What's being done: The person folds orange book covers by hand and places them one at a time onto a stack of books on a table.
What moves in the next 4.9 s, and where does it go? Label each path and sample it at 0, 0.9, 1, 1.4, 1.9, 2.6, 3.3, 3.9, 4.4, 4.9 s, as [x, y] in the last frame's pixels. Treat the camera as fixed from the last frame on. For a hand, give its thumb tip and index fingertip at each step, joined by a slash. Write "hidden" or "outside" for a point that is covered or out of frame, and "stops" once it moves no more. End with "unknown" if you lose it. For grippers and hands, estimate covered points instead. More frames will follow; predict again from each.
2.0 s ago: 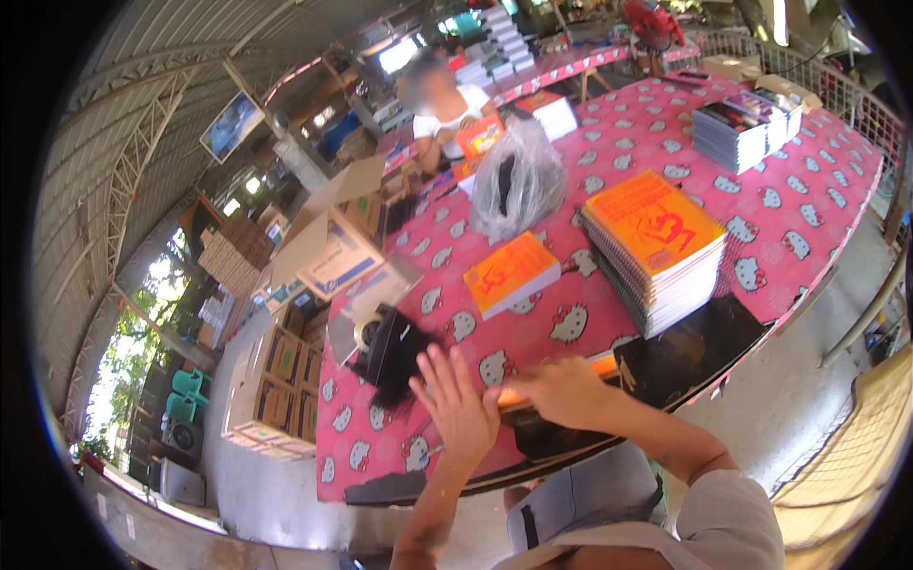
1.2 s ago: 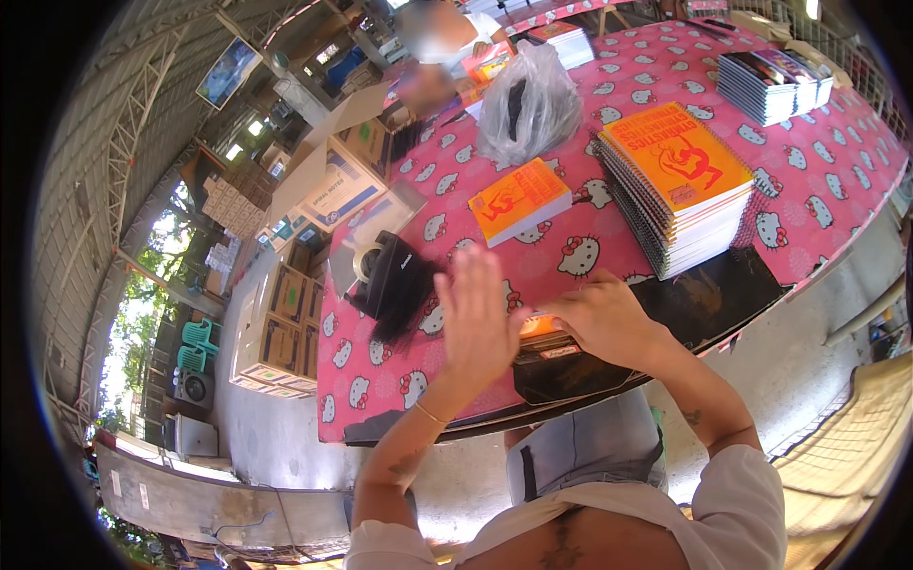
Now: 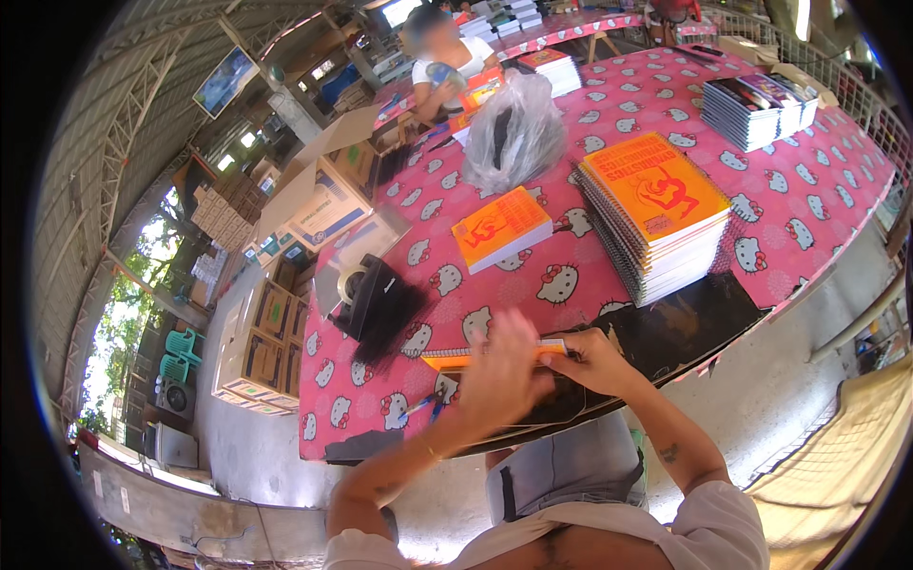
orange spiral notebook: [495, 358] [493, 362] [489, 362] [626, 137] [650, 183] stops
orange spiral notebook: [501, 225] [501, 225] [501, 225] [501, 225] [501, 225] [520, 284] [535, 344] [512, 349] [520, 341] [520, 342]
left hand: [551, 381]/[522, 322] [537, 350]/[532, 339] [534, 353]/[529, 339] [533, 175]/[556, 143] [607, 227]/[631, 208] [463, 263]/[470, 249] [477, 333]/[490, 317] [445, 363]/[453, 345] [407, 329]/[396, 328] [400, 323]/[393, 318]
right hand: [547, 357]/[546, 348] [563, 346]/[559, 338] [549, 344]/[553, 336] [736, 203]/[748, 176] [718, 215]/[713, 194] [568, 324]/[572, 287] [570, 371]/[572, 347] [547, 355]/[559, 318] [553, 348]/[561, 315] [566, 328]/[589, 282]

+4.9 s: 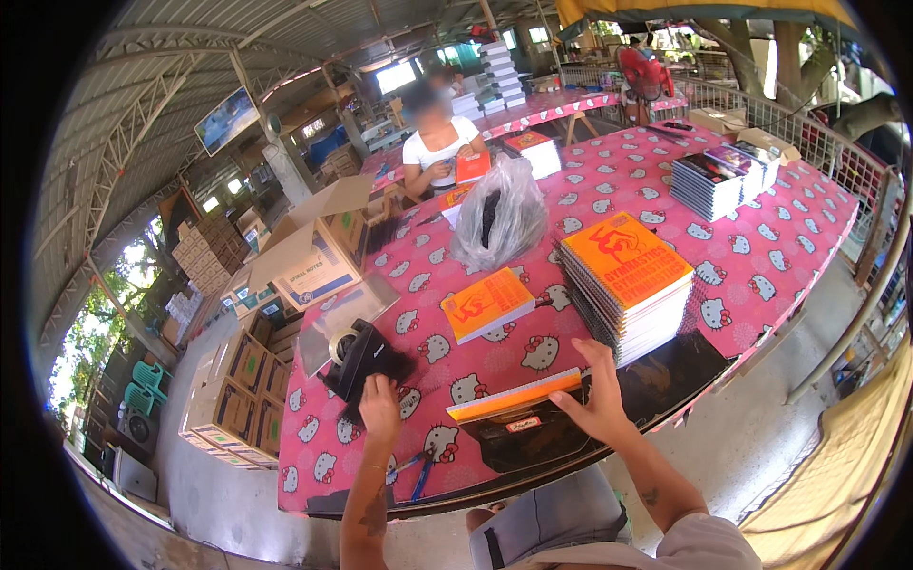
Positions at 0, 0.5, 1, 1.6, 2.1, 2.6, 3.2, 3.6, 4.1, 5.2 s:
left hand: [393, 383]/[387, 378] [449, 423]/[444, 412] [448, 415]/[444, 406] [455, 414]/[452, 402] [465, 411]/[462, 398] [452, 392]/[453, 401] [459, 395]/[459, 391] [475, 404]/[460, 377] [507, 436]/[472, 401] [529, 419]/[507, 375]
right hand: [556, 385]/[576, 344] [462, 413]/[461, 406] [467, 409]/[470, 403] [473, 414]/[472, 405] [510, 403]/[499, 391] [509, 421]/[495, 393] [507, 397]/[498, 388] [505, 398]/[500, 391] [524, 401]/[510, 388] [541, 402]/[533, 387]

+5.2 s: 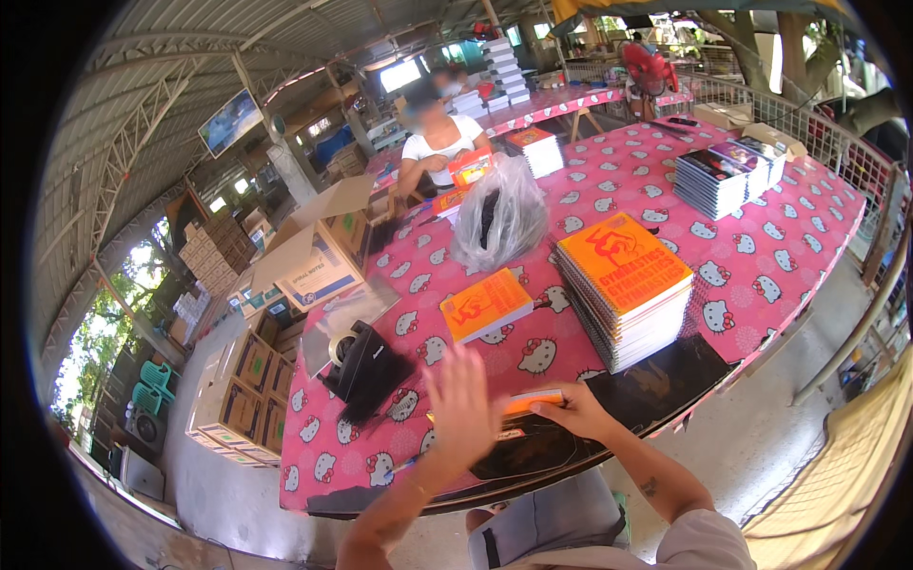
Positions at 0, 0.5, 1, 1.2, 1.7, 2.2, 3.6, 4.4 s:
orange spiral notebook: [496, 408] [479, 415] [472, 416] [472, 415] [470, 416] [570, 304] [617, 262] [617, 262]
orange spiral notebook: [485, 304] [485, 304] [485, 304] [485, 304] [485, 304] hidden [477, 323] [500, 408]
left hand: [521, 425]/[498, 381] [527, 425]/[502, 380] [539, 433]/[508, 384] [535, 426]/[507, 380] [519, 404]/[514, 397] [577, 282]/[575, 215] [426, 313]/[428, 300] [467, 424]/[449, 398]
right hand: [533, 408]/[525, 393] [527, 414]/[518, 400] [523, 414]/[518, 403] [525, 413]/[521, 404] [533, 401]/[537, 390] [592, 350]/[610, 283] [567, 379]/[577, 327] [529, 413]/[539, 372]

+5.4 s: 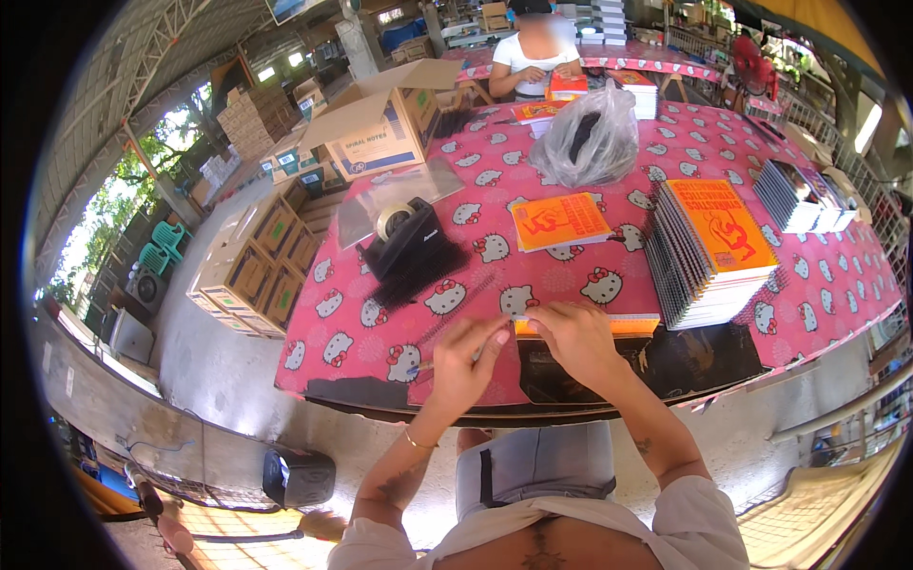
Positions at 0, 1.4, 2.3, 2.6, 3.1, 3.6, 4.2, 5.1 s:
orange spiral notebook: [585, 328] [584, 327] [578, 324] [580, 324] [577, 326] [576, 330] [541, 328] [544, 330]
left hand: [498, 328]/[498, 317] [521, 331]/[516, 309] [548, 371]/[530, 322] [558, 371]/[549, 316] [581, 370]/[576, 310] [590, 355]/[585, 296] [582, 361]/[580, 301] [591, 329]/[589, 320]
right hand: [533, 330]/[531, 314] [538, 326]/[537, 319] [578, 327]/[568, 309] [593, 326]/[582, 308] [592, 329]/[584, 303] [612, 336]/[615, 318] [587, 343]/[583, 326] [612, 325]/[607, 320]

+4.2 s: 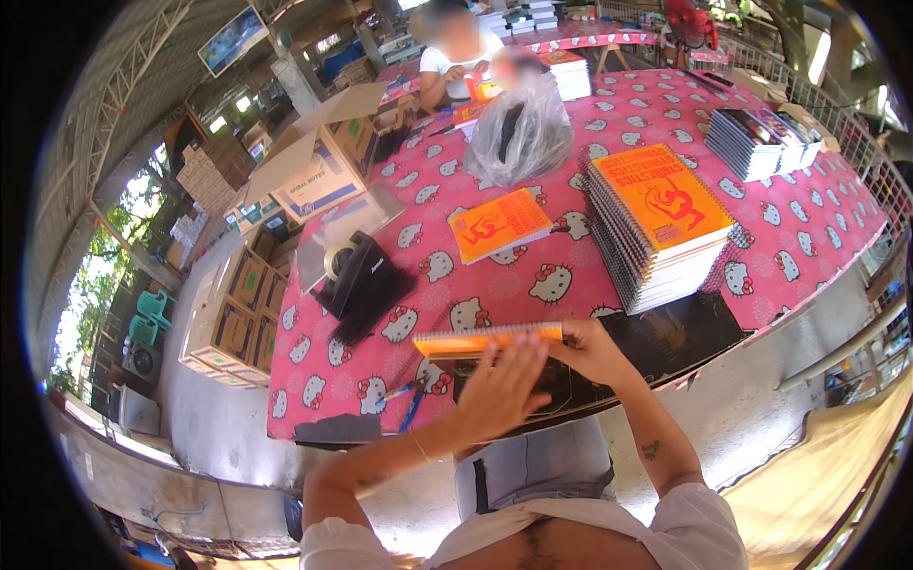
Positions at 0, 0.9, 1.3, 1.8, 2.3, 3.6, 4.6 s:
orange spiral notebook: [488, 342] [486, 346] [492, 343] [664, 190] stops
orange spiral notebook: [499, 224] [499, 224] [499, 224] [499, 224] [502, 217] [525, 333] [514, 333]
left hand: [539, 366]/[522, 307] [537, 335]/[533, 326] [513, 342]/[514, 330] [619, 224]/[644, 211] [501, 245]/[504, 231] [446, 318]/[441, 304] [445, 344]/[439, 336]
right hand: [541, 348]/[534, 331] [560, 327]/[556, 322] [550, 326]/[556, 312] [712, 240]/[720, 213] [767, 273]/[783, 248] [557, 340]/[569, 298] [464, 335]/[463, 331]

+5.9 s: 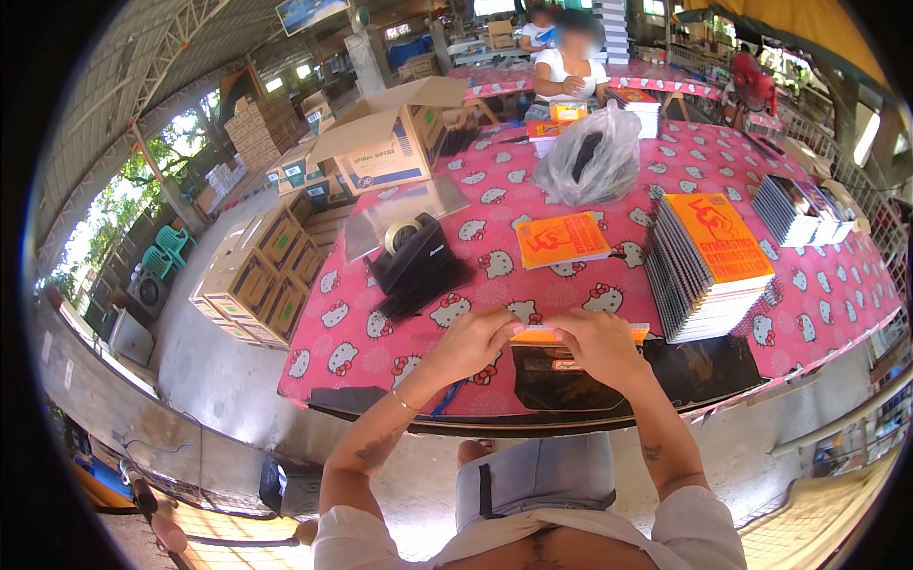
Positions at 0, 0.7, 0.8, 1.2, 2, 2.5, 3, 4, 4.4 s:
orange spiral notebook: [575, 335] [574, 340] [573, 335] [579, 337] [564, 336] [550, 336] [554, 333] [783, 200] [729, 235]
left hand: [523, 333]/[517, 322] [547, 351]/[520, 299] [553, 360]/[535, 309] [566, 343]/[551, 289] [587, 355]/[574, 300] [597, 354]/[588, 296] [604, 342]/[600, 331] [758, 133]/[754, 98] [642, 202]/[638, 185]
right hand: [562, 333]/[551, 322] [597, 336]/[584, 321] [595, 340]/[582, 324] [591, 335]/[578, 317] [600, 348]/[598, 332] [595, 350]/[594, 339] [619, 342]/[616, 331] [790, 256]/[803, 230] [693, 279]/[710, 248]

